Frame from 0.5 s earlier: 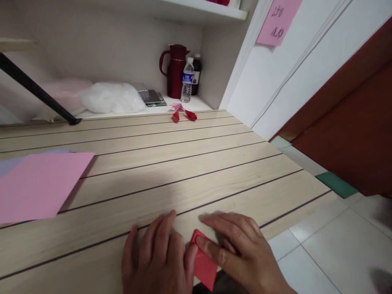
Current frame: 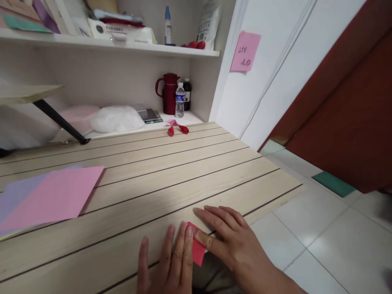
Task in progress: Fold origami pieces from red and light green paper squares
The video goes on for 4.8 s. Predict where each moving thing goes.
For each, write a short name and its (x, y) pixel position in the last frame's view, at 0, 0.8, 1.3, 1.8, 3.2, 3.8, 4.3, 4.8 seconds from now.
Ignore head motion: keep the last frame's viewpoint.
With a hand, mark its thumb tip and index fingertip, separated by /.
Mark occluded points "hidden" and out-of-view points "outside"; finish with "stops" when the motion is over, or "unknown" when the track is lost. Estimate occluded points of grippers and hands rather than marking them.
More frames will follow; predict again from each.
red folded origami paper: (197, 245) (191, 245) (204, 236) (183, 236) (184, 243) (183, 251) (180, 241) (180, 246)
right hand: (211, 245)/(193, 229) (211, 248)/(192, 234) (198, 246)/(190, 243) outside/(178, 245) (195, 259)/(183, 244) (191, 263)/(187, 256) (192, 244)/(189, 246) (194, 253)/(188, 253)

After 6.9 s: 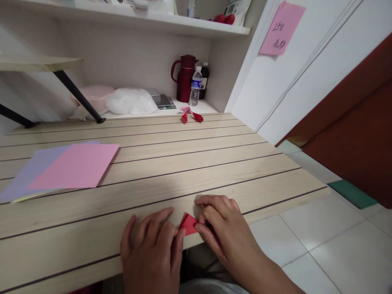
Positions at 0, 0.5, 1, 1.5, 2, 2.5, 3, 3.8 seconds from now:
left hand: (180, 233)/(178, 233) (178, 231)/(177, 232) (178, 231)/(178, 214) (176, 230)/(183, 217) (176, 233)/(186, 226) (182, 224)/(178, 226) (184, 224)/(177, 227) (173, 227)/(172, 225)
right hand: (198, 222)/(201, 227) (198, 223)/(202, 227) (198, 230)/(197, 223) (202, 224)/(196, 221) (197, 218)/(199, 220) (193, 216)/(200, 220) (195, 216)/(203, 222) (200, 218)/(183, 215)

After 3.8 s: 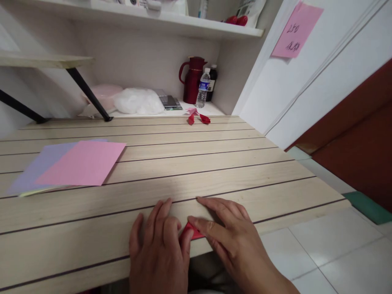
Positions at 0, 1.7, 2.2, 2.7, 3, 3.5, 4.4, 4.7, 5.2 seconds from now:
red folded origami paper: (194, 231) (189, 229) (215, 256) (203, 223) (199, 215) (205, 216) (203, 224) (205, 225) (212, 228)
left hand: (179, 232)/(178, 230) (166, 276)/(185, 237) unknown
right hand: (207, 224)/(190, 220) (210, 261)/(190, 236) (219, 260)/(217, 260) (212, 238)/(209, 234) (220, 221)/(200, 213) (211, 236)/(208, 207) (233, 213)/(209, 201) (220, 226)/(201, 205) (219, 228)/(205, 214)

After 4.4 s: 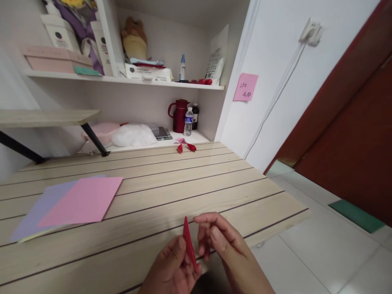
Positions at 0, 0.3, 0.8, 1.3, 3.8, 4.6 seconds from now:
red folded origami paper: (189, 243) (191, 243) (197, 246) (200, 249) (184, 252) (183, 256)
left hand: (190, 238)/(192, 244) (191, 238)/(193, 249) (192, 242)/(191, 268) (193, 243)/(191, 276) (175, 262)/(186, 254) (171, 264)/(178, 248)
right hand: (209, 230)/(194, 223) (198, 240)/(188, 227) (200, 244)/(192, 235) (203, 247)/(194, 237) (193, 257)/(188, 261) (192, 257)/(184, 249)

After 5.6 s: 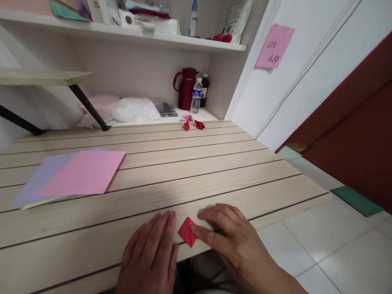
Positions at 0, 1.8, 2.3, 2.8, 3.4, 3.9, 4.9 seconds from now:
right hand: (210, 234)/(192, 229) (187, 277)/(187, 219) (193, 274)/(190, 229) (190, 279)/(188, 233) (207, 255)/(186, 233) (212, 258)/(192, 238) (196, 242)/(183, 234)

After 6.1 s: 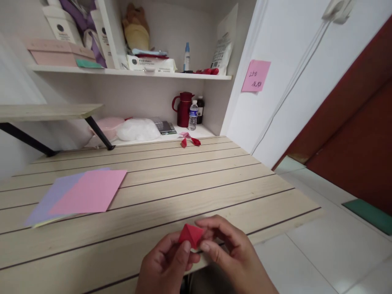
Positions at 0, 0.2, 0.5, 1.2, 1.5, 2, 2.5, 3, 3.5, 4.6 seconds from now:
red folded origami paper: (192, 235) (190, 236) (186, 233) (172, 169) (174, 171) (179, 173) stops
right hand: (203, 239)/(198, 228) (200, 236)/(199, 245) (194, 231)/(195, 241) (174, 166)/(176, 169) (179, 172)/(177, 161) (182, 176)/(178, 167) (185, 179)/(179, 173) (185, 178)/(181, 176) (182, 181)/(177, 178) (181, 180)/(179, 179)

